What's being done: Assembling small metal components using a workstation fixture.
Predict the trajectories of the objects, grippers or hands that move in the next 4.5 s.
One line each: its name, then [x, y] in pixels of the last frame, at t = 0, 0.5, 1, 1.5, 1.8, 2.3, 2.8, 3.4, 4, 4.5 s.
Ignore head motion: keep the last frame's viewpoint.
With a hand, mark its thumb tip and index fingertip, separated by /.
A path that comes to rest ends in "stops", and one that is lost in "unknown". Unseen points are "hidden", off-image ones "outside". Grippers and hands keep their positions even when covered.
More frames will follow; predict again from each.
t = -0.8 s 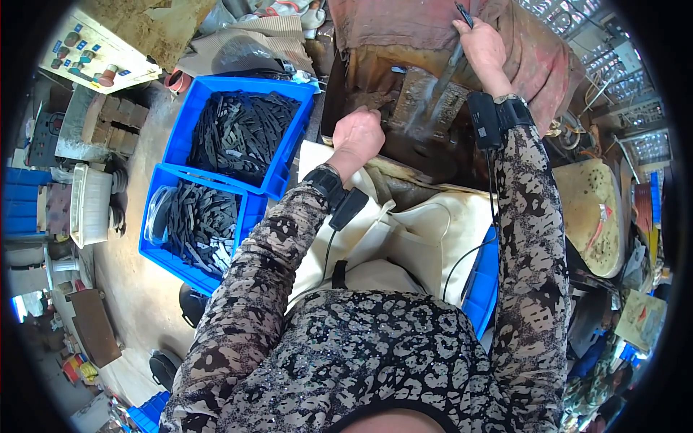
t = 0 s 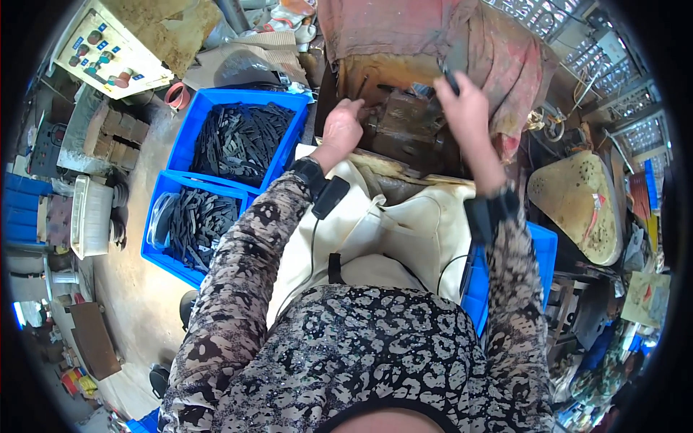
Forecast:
rusty metal fixture with lever handle: [410, 117] [420, 149] [422, 151] [422, 151] [422, 151] [428, 146] [428, 143] [393, 139] [444, 87] [435, 92]
bundle of black metal strips: [450, 80] [413, 216] [448, 170] [439, 138] [454, 149] [422, 219] [419, 219] [452, 150] [528, 23] [509, 51]
single black metal strip: hidden hidden hidden hidden [414, 109] [402, 126] [407, 129] hidden hidden hidden
left hand: [355, 118]/[363, 107] [366, 123]/[370, 117] [367, 128]/[364, 129] [406, 152]/[399, 149] [387, 136]/[404, 122] [377, 122]/[395, 118] [378, 125]/[396, 124] [293, 110]/[300, 98] [200, 184]/[202, 176] [197, 217]/[196, 210]
right hand: [438, 82]/[447, 80] [406, 213]/[410, 205] [446, 165]/[440, 157] [436, 130]/[435, 125] [446, 154]/[442, 146] [404, 226]/[414, 207] [404, 225]/[414, 206] [432, 148]/[441, 137] [506, 22]/[516, 15] [482, 61]/[498, 53]

